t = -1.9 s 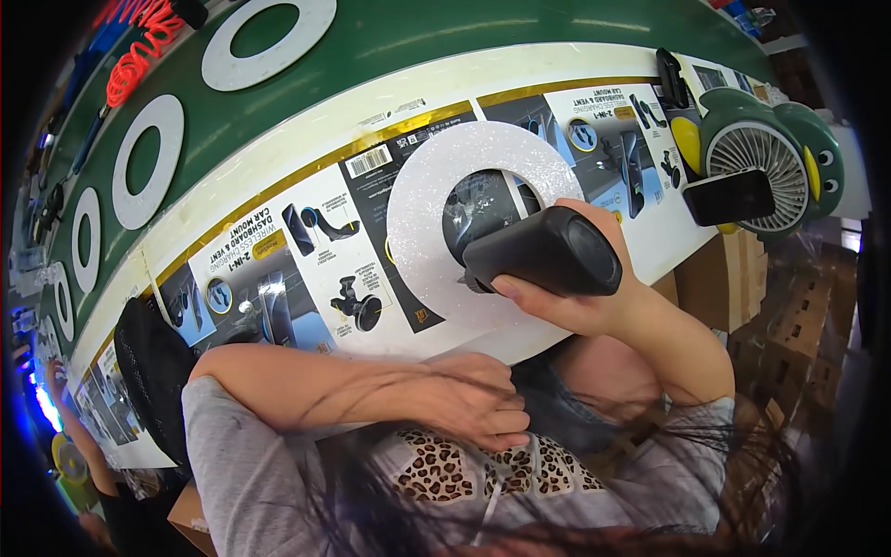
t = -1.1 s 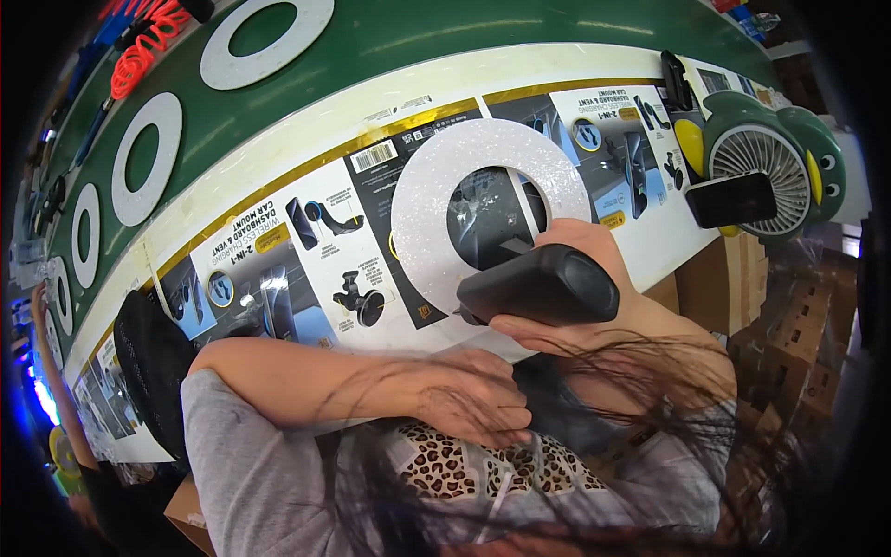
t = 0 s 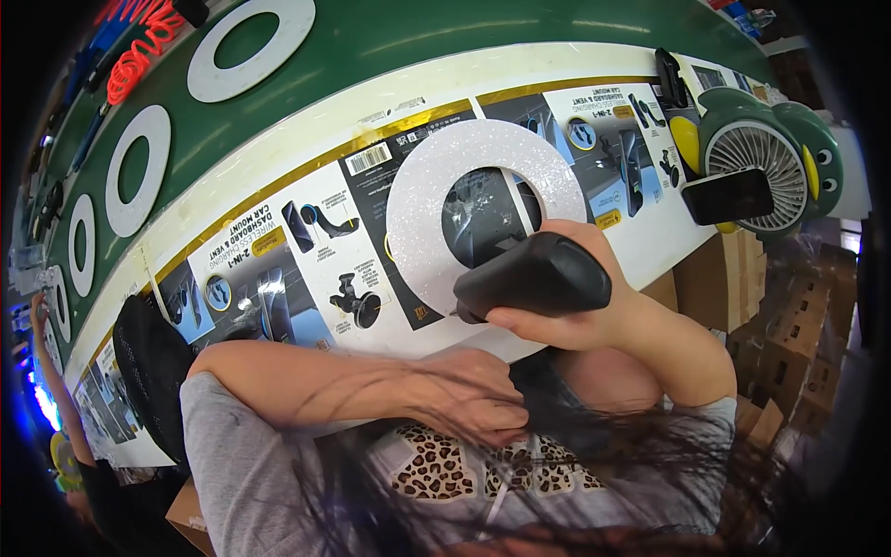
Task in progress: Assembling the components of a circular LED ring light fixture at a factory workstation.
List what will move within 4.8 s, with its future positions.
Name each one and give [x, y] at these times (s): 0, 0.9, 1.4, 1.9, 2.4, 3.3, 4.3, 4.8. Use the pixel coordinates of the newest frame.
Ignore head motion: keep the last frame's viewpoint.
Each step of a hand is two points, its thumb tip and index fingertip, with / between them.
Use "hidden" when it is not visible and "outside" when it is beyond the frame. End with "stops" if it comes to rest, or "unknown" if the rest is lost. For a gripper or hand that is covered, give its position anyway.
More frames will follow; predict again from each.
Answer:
black glue bottle with nozzle: [530, 278] [719, 182] [691, 194] [691, 199] [702, 214] [705, 228] [696, 253] [676, 271]
left hand: [516, 436]/[493, 415] [509, 430]/[496, 417] [504, 425]/[496, 415] [500, 423]/[496, 416] [505, 424]/[496, 416] [498, 428]/[495, 418] [498, 420]/[500, 415] [503, 430]/[479, 414]
right hand: [493, 318]/[508, 285] [752, 177]/[719, 134] [725, 160]/[694, 124] [747, 157]/[697, 158] [754, 172]/[706, 192] [708, 283]/[682, 165] [645, 284]/[685, 208] [687, 260]/[663, 210]

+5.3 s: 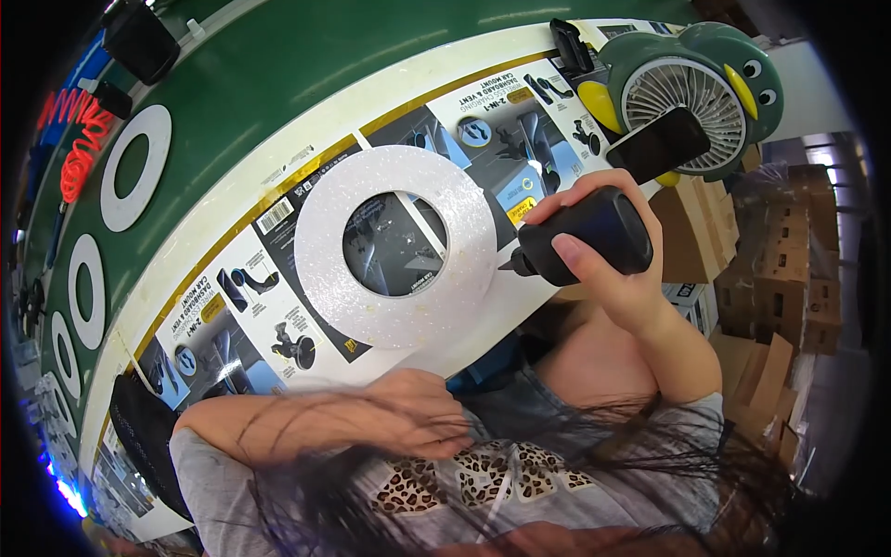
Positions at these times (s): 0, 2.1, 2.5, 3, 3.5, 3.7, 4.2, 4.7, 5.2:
black glue bottle with nozzle: [582, 240] [557, 250] [549, 170] [527, 162] [530, 154] [518, 143] [511, 142] [519, 139] [540, 127]
right hand: [556, 248]/[566, 196] [532, 263]/[531, 214] [526, 167]/[532, 126] [505, 158]/[509, 121] [497, 148]/[505, 114] [491, 136]/[498, 104] [486, 131]/[492, 101] [493, 130]/[497, 99] [519, 108]/[525, 83]

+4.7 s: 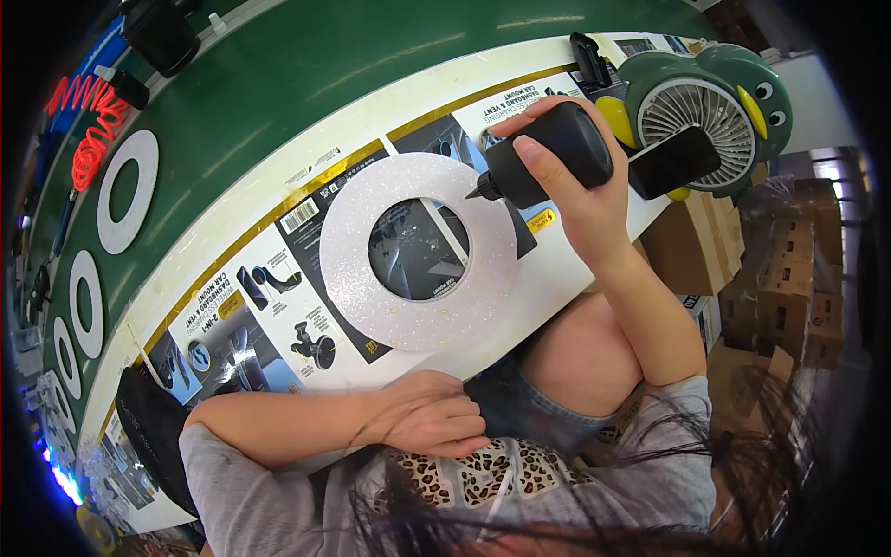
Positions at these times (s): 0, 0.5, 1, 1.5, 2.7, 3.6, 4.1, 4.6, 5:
black glue bottle with nozzle: [546, 156] [564, 144] [560, 144] [579, 154] [589, 137] [611, 147] [594, 137] [600, 143] [580, 180]
white glittery flat ring: [418, 251] [418, 251] [418, 251] [418, 251] [418, 251] [270, 71] [187, 118] stops
left hand: [481, 441]/[455, 428] [482, 440]/[459, 428] [478, 444]/[469, 432] [479, 438]/[466, 430] [447, 461]/[462, 443] [282, 133]/[279, 90] [339, 184]/[331, 146] [496, 448]/[501, 434] [471, 433]/[491, 420]
right hand: [522, 146]/[526, 116] [547, 126]/[551, 101] [542, 125]/[547, 101] [561, 137]/[567, 111] [594, 108]/[583, 101] [652, 117]/[623, 110] [635, 114]/[605, 101] [633, 131]/[613, 118] [602, 154]/[591, 153]

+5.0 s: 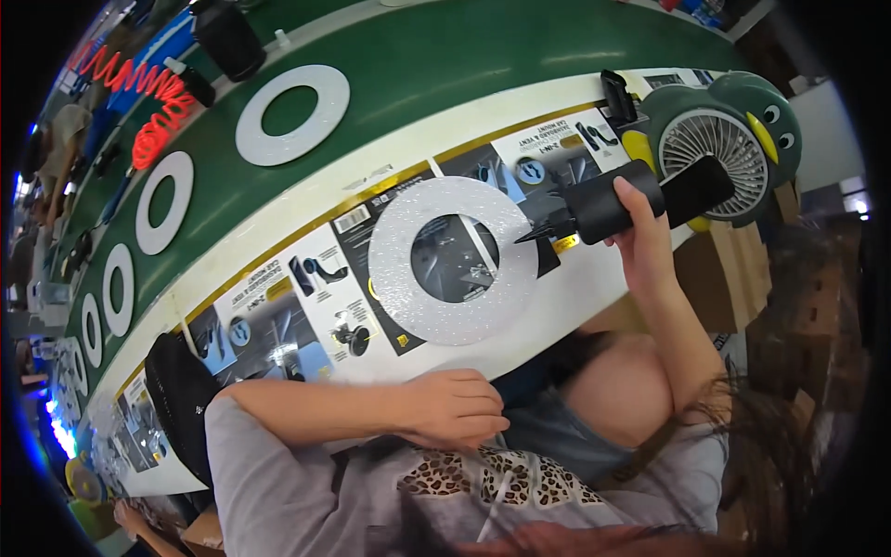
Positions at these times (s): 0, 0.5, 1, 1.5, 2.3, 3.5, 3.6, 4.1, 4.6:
black glue bottle with nozzle: [601, 205] [588, 191] [543, 167] [538, 168] [536, 148] [498, 169] [498, 169] [497, 171] [504, 154]
right hand: [620, 181]/[612, 181] [593, 171]/[587, 161] [539, 150]/[545, 150] [535, 152]/[541, 152] [532, 132]/[537, 135] [490, 161]/[494, 157] [490, 160]/[496, 156] [489, 161]/[493, 158] [506, 137]/[509, 149]

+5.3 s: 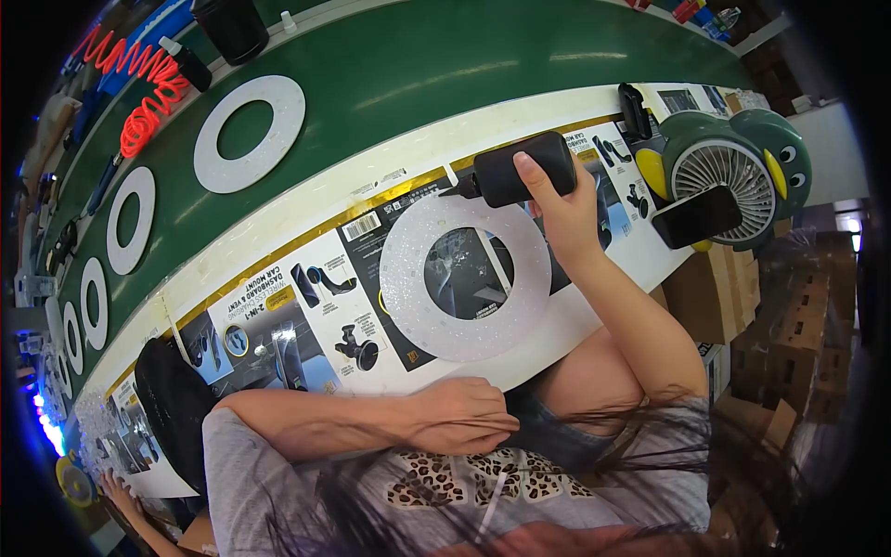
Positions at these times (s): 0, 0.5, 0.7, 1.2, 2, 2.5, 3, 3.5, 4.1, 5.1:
black glue bottle with nozzle: [519, 171] [522, 171] [514, 186] [495, 208] [513, 206] [490, 222] [475, 224] [492, 222] [482, 215] [460, 232]
left hand: [499, 436]/[512, 429] [500, 436]/[508, 428] [495, 443]/[508, 432] [500, 434]/[513, 427] [515, 429]/[518, 424] [504, 432]/[513, 424] [500, 427]/[510, 420] [514, 424]/[515, 422] [502, 432]/[511, 423] unknown
right hand: [519, 156]/[520, 164] [523, 155]/[523, 163] [513, 172]/[513, 175] [489, 203]/[487, 188] [516, 189]/[508, 177] [483, 218]/[485, 206] [473, 220]/[471, 201] [498, 209]/[493, 195] [481, 203]/[475, 188] [453, 232]/[451, 202]

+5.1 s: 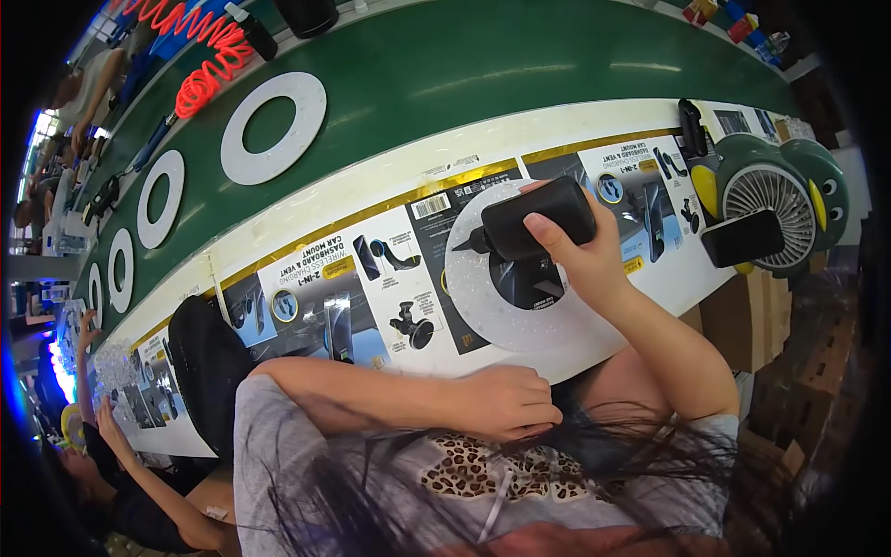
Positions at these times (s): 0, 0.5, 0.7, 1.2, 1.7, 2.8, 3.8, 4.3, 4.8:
black glue bottle with nozzle: [533, 221] [543, 208] [545, 206] [559, 208] [581, 204] [551, 243] [533, 264] [531, 264] [539, 271]
right hand: [529, 220]/[526, 193] [540, 206]/[540, 186] [539, 205]/[539, 185] [560, 198]/[556, 177] [588, 187]/[575, 173] [540, 244]/[538, 226] [520, 270]/[520, 249] [513, 269]/[520, 251] [524, 277]/[522, 258]

